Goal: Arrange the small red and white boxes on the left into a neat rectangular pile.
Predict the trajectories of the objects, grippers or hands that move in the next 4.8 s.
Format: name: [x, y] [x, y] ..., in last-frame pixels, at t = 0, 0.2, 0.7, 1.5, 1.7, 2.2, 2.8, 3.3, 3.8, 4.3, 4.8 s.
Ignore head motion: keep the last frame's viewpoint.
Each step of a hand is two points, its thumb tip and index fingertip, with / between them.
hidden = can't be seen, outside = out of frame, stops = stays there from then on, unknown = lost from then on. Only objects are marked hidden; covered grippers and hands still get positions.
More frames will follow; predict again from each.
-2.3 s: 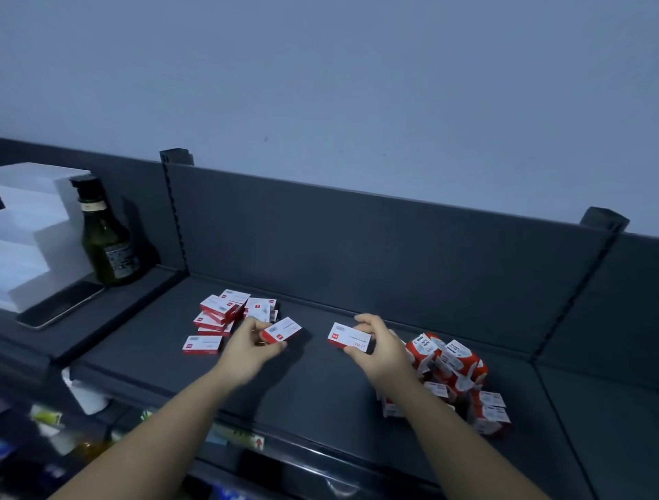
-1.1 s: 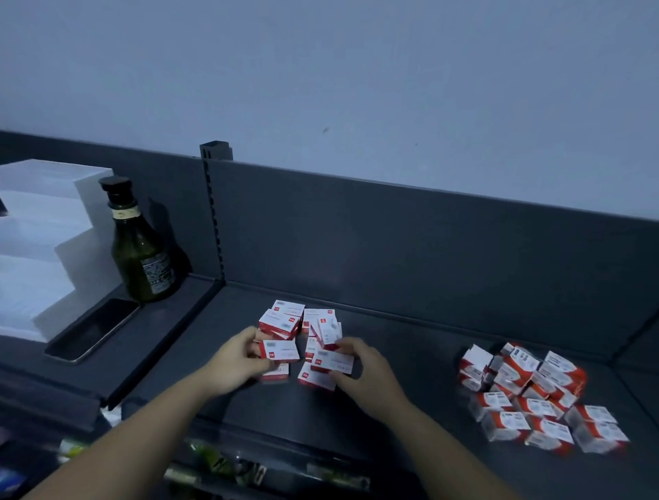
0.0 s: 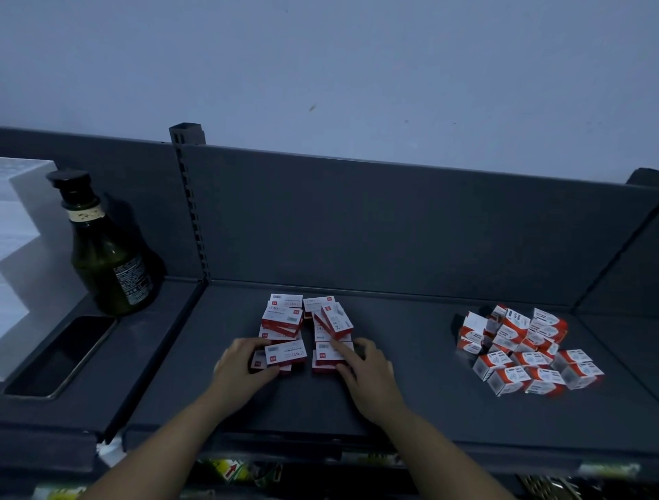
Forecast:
left hand: [279, 369]/[271, 344] [278, 370]/[265, 345] [269, 369]/[267, 352] [267, 362]/[270, 350] [263, 367]/[271, 353] [267, 320]/[262, 290] [277, 318]/[271, 283] [280, 345]/[269, 309] [278, 356]/[269, 318] [266, 336]/[255, 293] [267, 331]/[264, 291]
right hand: [340, 363]/[335, 337] [341, 361]/[338, 335] [340, 362]/[338, 340] [365, 360]/[356, 343] [357, 368]/[344, 348] [373, 337]/[376, 308] [350, 330]/[356, 296] [366, 348]/[370, 313] [360, 369]/[354, 339] [364, 352]/[373, 313] [347, 341]/[356, 303]

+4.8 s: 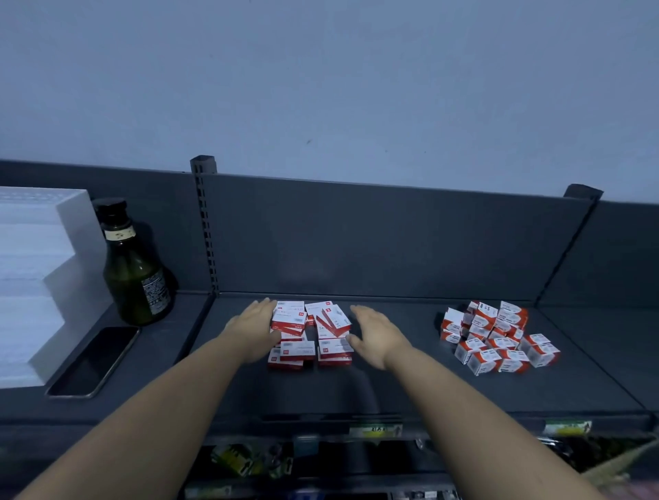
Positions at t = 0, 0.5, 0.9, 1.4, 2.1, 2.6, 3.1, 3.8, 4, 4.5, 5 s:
small red and white staple box: [289, 318] [289, 318] [292, 317] [288, 327] [278, 344] [271, 342] [281, 335] [286, 330] [286, 328] [284, 335] [294, 342]
small red and white staple box: [336, 318] [336, 318] [323, 322] [324, 326] [324, 327] [324, 327] [321, 323] [329, 327] [323, 321] [322, 329] [332, 335]
left hand: [280, 328]/[274, 295] [281, 341]/[283, 310] [282, 333]/[281, 324] [280, 340]/[279, 314] [272, 350]/[271, 336] [265, 346]/[264, 334] [273, 339]/[273, 327] [279, 335]/[277, 323] [277, 333]/[276, 320] [278, 342]/[277, 327] [287, 347]/[287, 333]
right hand: [348, 333]/[354, 302] [317, 344]/[321, 317] [327, 341]/[324, 329] [336, 342]/[329, 330] [340, 353]/[339, 331] [335, 360]/[337, 343] [325, 329]/[336, 313] [338, 330]/[335, 321] [330, 331]/[332, 327] [317, 338]/[318, 327] [325, 336]/[327, 331]

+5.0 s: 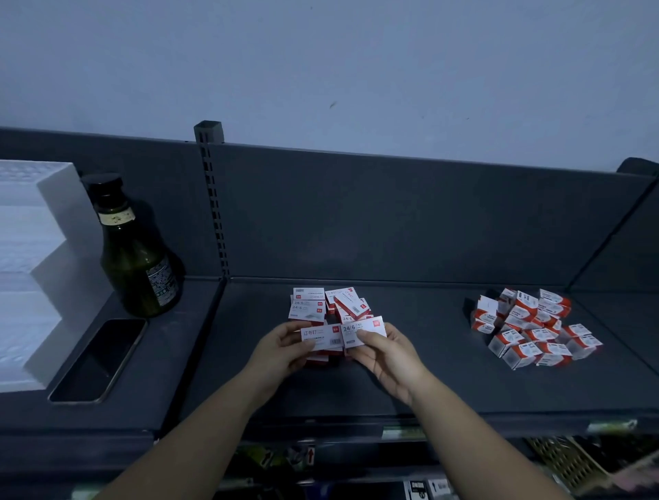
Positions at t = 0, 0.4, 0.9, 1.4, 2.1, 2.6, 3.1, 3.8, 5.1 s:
small red and white staple box: [321, 338] [328, 340] [313, 361] [326, 364] [320, 355] [315, 344] [319, 343] [330, 355] [327, 349]
small red and white staple box: [364, 332] [378, 341] [358, 356] [368, 355] [371, 353] [367, 347] [368, 343] [380, 354] [375, 344]
left hand: [314, 344]/[312, 327] [319, 345]/[316, 328] [309, 357]/[308, 347] [323, 362]/[325, 346] [322, 366]/[317, 338] [318, 363]/[313, 329] [323, 361]/[317, 327] [335, 370]/[337, 350] [334, 368]/[328, 339]
right hand: [356, 333]/[356, 325] [370, 341]/[365, 331] [351, 357]/[346, 342] [360, 356]/[354, 342] [364, 373]/[359, 338] [358, 372]/[363, 332] [359, 366]/[363, 329] [368, 369]/[374, 345] [368, 353]/[367, 340]

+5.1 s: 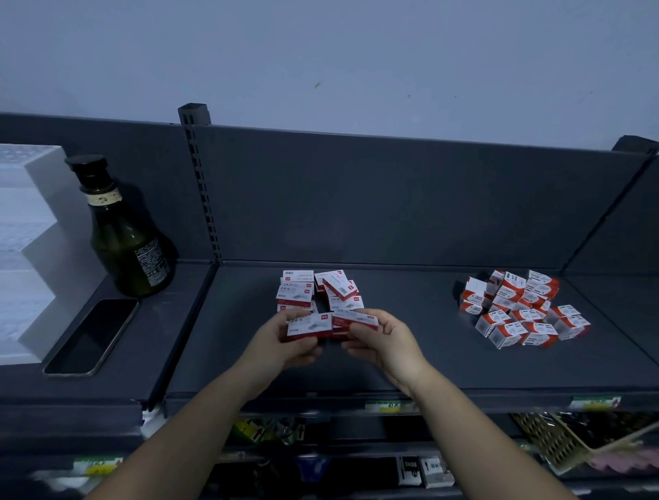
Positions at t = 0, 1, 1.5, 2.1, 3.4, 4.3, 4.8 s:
small red and white staple box: [310, 326] [308, 313] [313, 306] [322, 301] [388, 294] [370, 368] [374, 380]
small red and white staple box: [355, 321] [356, 315] [361, 307] [369, 304] [437, 289] [409, 370] [412, 379]
left hand: [315, 344]/[312, 316] [311, 336]/[309, 305] [316, 330]/[316, 297] [327, 313]/[326, 290] [388, 309]/[384, 277] [376, 371]/[378, 358] [382, 381]/[387, 374]
right hand: [349, 329]/[349, 317] [373, 305]/[344, 322] [378, 297]/[348, 315] [386, 290]/[355, 310] [449, 276]/[423, 289] [415, 375]/[417, 366] [414, 379]/[401, 369]

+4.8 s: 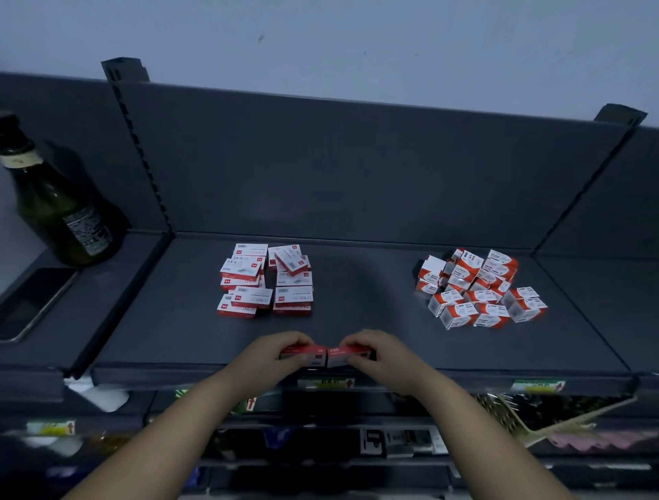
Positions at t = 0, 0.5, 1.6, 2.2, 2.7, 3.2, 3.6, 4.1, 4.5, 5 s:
left hand: [312, 357]/[318, 351] [312, 363]/[323, 355] [301, 349]/[317, 358] [311, 353]/[315, 360] [313, 360]/[318, 351] [310, 361]/[318, 350] [312, 362]/[319, 349] [257, 308]/[264, 288] [252, 301]/[252, 281] [251, 302]/[250, 282]
right hand: [349, 356]/[339, 346] [344, 362]/[334, 355] [345, 359]/[339, 357] [344, 363]/[338, 360] [348, 360]/[341, 352] [349, 359]/[342, 351] [347, 361]/[341, 350] [332, 310]/[327, 309] [299, 296]/[300, 276] [300, 302]/[302, 281]

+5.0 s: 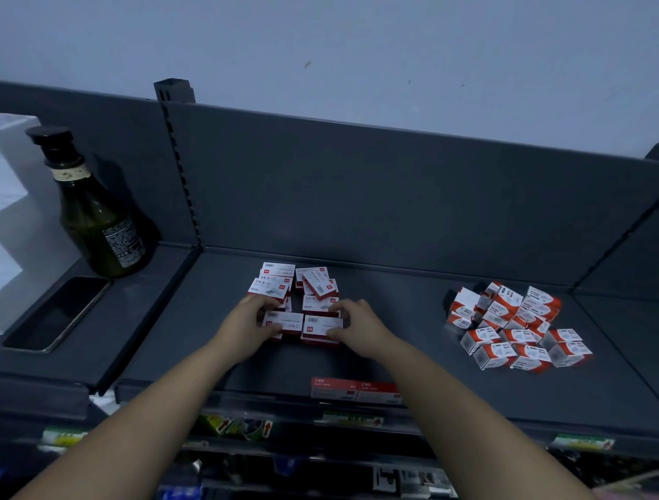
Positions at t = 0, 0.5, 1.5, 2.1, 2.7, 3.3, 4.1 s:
small red and white staple box: [284, 322] [285, 324] [336, 328] [344, 334] [346, 328] [353, 335] [339, 316]
small red and white staple box: [322, 327] [328, 332] [376, 331] [385, 335] [386, 329] [392, 331] [396, 313]
small red and white staple box: [318, 339] [319, 341] [340, 349] stops
left hand: [278, 327]/[278, 305] [285, 333]/[280, 308] [328, 330]/[330, 313] [334, 348]/[332, 309] [334, 332]/[334, 307] [335, 304]/[341, 322] [327, 308]/[338, 317]
right hand: [328, 330]/[330, 307] [333, 338]/[341, 327] [382, 336]/[380, 323] [390, 352]/[385, 322] [391, 341]/[387, 318] [404, 312]/[387, 333] [407, 309]/[394, 326]

